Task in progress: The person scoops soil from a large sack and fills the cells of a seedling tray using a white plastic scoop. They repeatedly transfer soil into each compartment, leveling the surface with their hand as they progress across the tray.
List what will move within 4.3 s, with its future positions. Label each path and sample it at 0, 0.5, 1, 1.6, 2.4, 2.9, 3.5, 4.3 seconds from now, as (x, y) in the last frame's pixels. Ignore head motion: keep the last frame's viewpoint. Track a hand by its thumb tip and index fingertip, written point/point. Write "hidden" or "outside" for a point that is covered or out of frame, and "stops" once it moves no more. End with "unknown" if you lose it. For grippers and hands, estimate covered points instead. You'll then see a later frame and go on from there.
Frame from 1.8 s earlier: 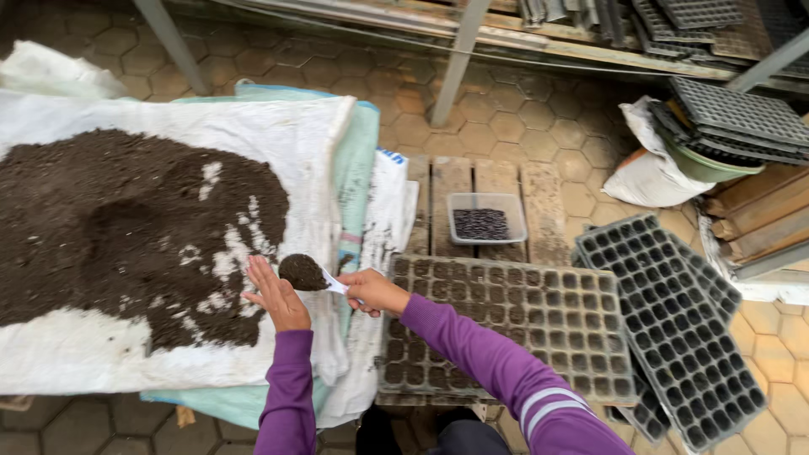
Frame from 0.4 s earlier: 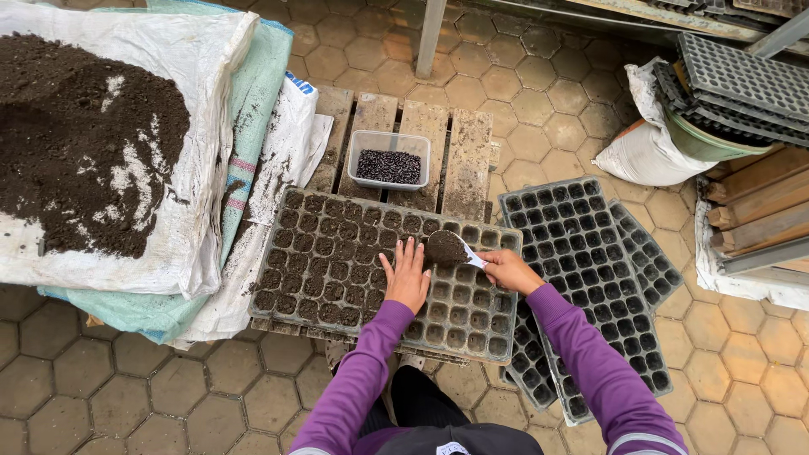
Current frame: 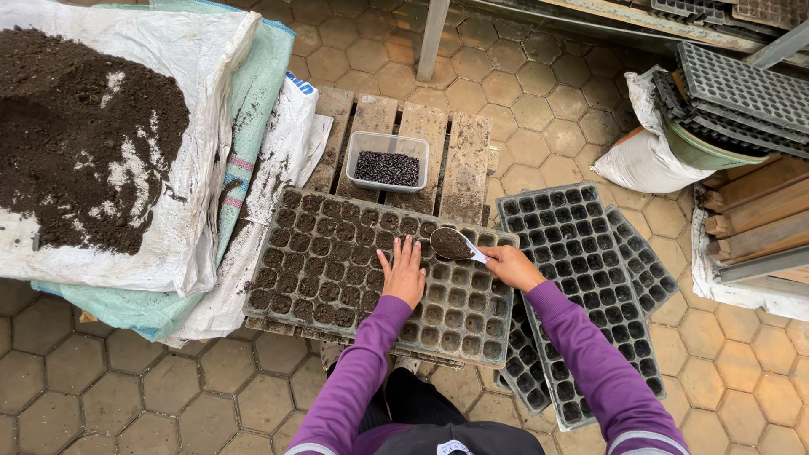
white plastic scoop: (464, 248) (460, 246) (461, 248) (465, 248) (469, 243) (462, 242) (472, 239) (475, 231)
left hand: (421, 270)/(415, 243) (424, 267)/(427, 237) (417, 263)/(427, 236) (425, 270)/(432, 246) (430, 270)/(421, 242) (437, 252)/(439, 225) (427, 266)/(425, 244) (436, 242)/(438, 217)
right hand: (487, 261)/(476, 249) (482, 258)/(470, 247) (483, 261)/(472, 247) (487, 260)/(474, 249) (490, 254)/(480, 247) (482, 251)/(474, 243) (496, 253)/(483, 244) (499, 242)/(489, 230)

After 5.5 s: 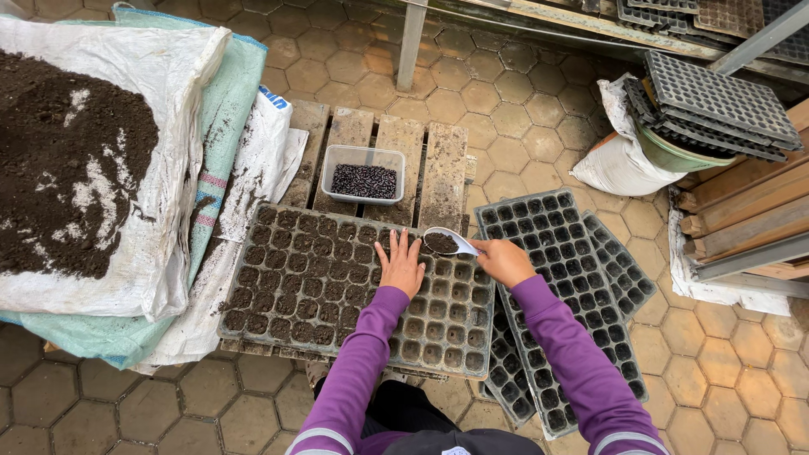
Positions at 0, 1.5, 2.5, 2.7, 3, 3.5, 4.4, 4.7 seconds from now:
white plastic scoop: (454, 243) (450, 240) (439, 262) (433, 261) (443, 256) (361, 215) (101, 180) (90, 189)
left hand: (422, 264)/(416, 238) (418, 264)/(414, 239) (420, 289)/(406, 256) (417, 291)/(401, 258) (425, 282)/(404, 249) (344, 230)/(310, 201) (69, 209)/(28, 204) (71, 199)/(38, 195)
right hand: (482, 257)/(471, 242) (479, 257)/(469, 243) (464, 286)/(457, 264) (461, 289)/(454, 264) (459, 286)/(457, 264) (381, 247)/(375, 225) (127, 208)/(125, 184) (104, 217)/(102, 200)

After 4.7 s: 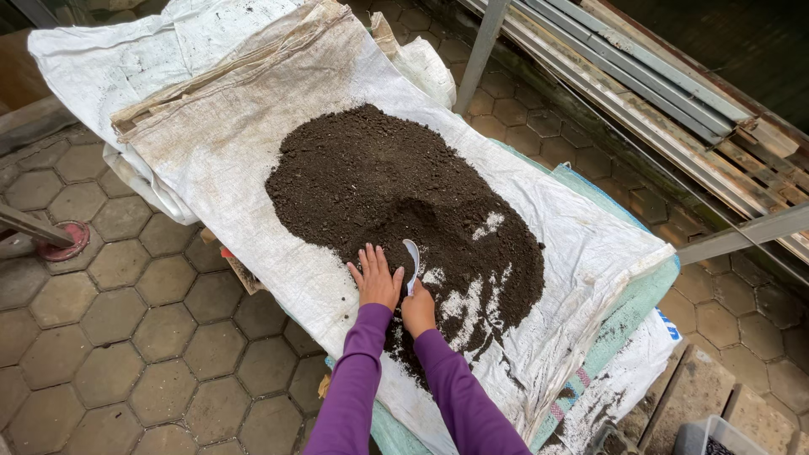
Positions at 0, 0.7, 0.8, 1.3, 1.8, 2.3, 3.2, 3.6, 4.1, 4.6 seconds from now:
white plastic scoop: (413, 263) (426, 285) (440, 296) (593, 424) outside outside outside outside outside outside
left hand: (399, 266)/(375, 246) (407, 277)/(393, 252) (425, 287)/(414, 260) (599, 433)/(591, 386) outside outside outside outside outside outside
right hand: (412, 296)/(412, 275) (437, 319)/(429, 297) (448, 333)/(440, 309) outside/(588, 438) outside outside outside outside outside outside

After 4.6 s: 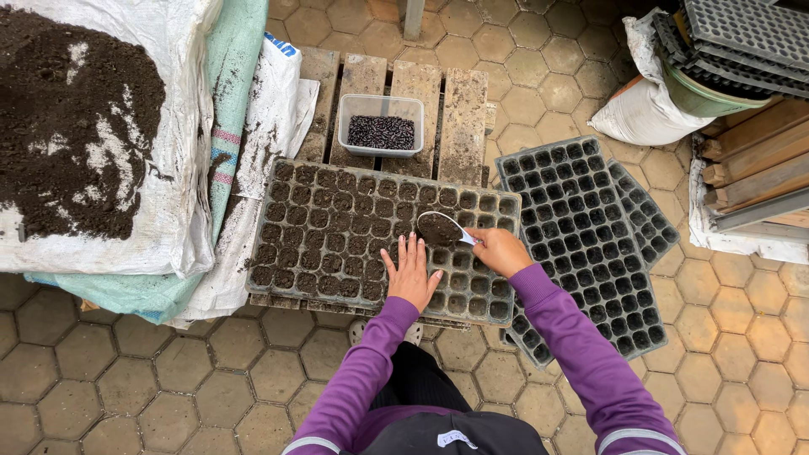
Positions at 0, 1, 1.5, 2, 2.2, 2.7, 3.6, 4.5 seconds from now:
white plastic scoop: (451, 233) (452, 230) (453, 228) (457, 229) (450, 227) (454, 227) (445, 250) (463, 233)
left hand: (439, 270)/(418, 239) (436, 265)/(416, 233) (434, 266)/(421, 235) (433, 264)/(418, 232) (432, 264)/(413, 230) (436, 269)/(424, 236) (433, 292)/(412, 256) (438, 291)/(420, 256)
right hand: (475, 246)/(465, 229) (481, 245)/(468, 227) (480, 247)/(470, 229) (486, 250)/(476, 232) (477, 246)/(468, 228) (484, 250)/(474, 231) (475, 266)/(462, 247) (492, 258)/(485, 238)

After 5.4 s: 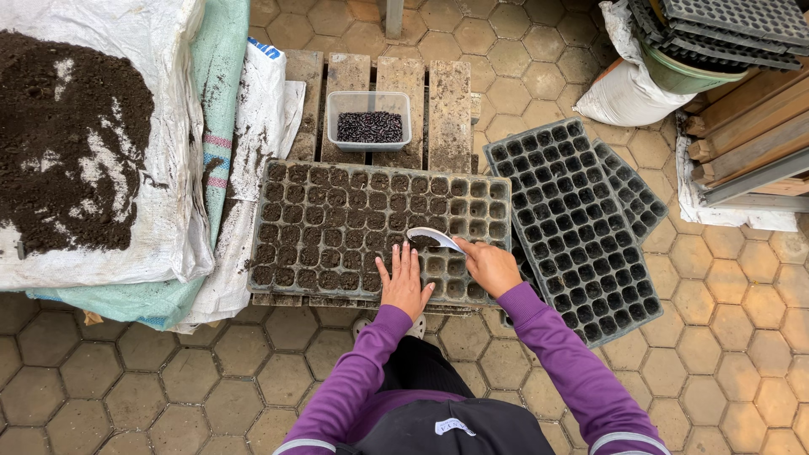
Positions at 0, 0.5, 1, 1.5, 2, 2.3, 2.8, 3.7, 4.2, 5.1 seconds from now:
white plastic scoop: (437, 239) (435, 239) (430, 248) (416, 208) (276, 147) (171, 142) (100, 153) (83, 129) (60, 143) (130, 154)
left hand: (433, 283)/(411, 249) (434, 279)/(412, 246) (435, 279)/(413, 245) (415, 222)/(388, 187) (261, 167)/(217, 143) (162, 163)/(111, 148) (94, 190)/(44, 190) (60, 143)/(23, 138) (25, 142)/(6, 133) (116, 142)/(86, 122)
right hand: (469, 257)/(456, 239) (466, 265)/(455, 241) (454, 288)/(450, 258) (426, 251)/(425, 224) (299, 187)/(294, 159) (204, 176)/(193, 149) (137, 173)/(122, 154) (99, 147)/(91, 136) (86, 160)/(79, 152) (146, 181)/(142, 164)

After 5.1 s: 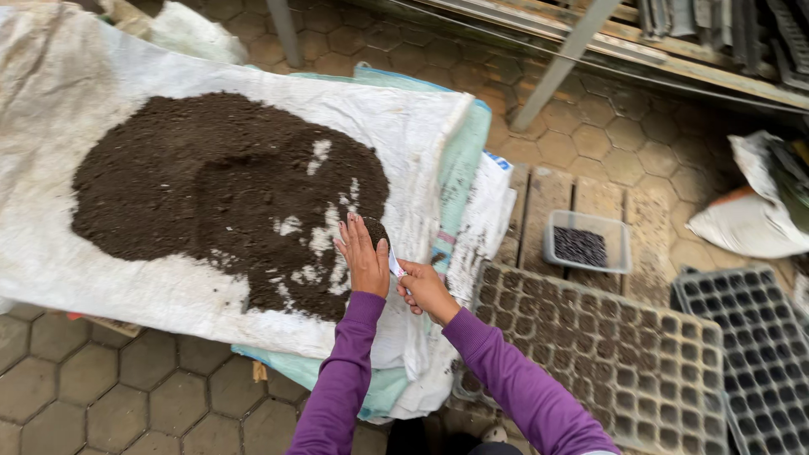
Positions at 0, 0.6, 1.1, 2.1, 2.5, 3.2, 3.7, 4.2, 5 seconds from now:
white plastic scoop: (387, 252) (583, 333) (670, 376) (665, 373) (655, 362) (661, 355) (678, 335) (678, 330) (644, 330)
left hand: (380, 240)/(357, 217) (582, 317)/(562, 283) (678, 368)/(656, 331) (622, 388)/(614, 355) (629, 387)/(619, 356) (638, 393)/(627, 363) (650, 396)/(642, 365) (662, 375)/(645, 340) (612, 354)/(589, 328)
right hand: (402, 281)/(390, 260) (592, 367)/(578, 334) (690, 419)/(671, 384) (703, 408)/(680, 383) (692, 385)/(668, 364) (698, 374)/(675, 356) (717, 357)/(690, 339) (721, 357)/(693, 337) (677, 350)/(655, 334)

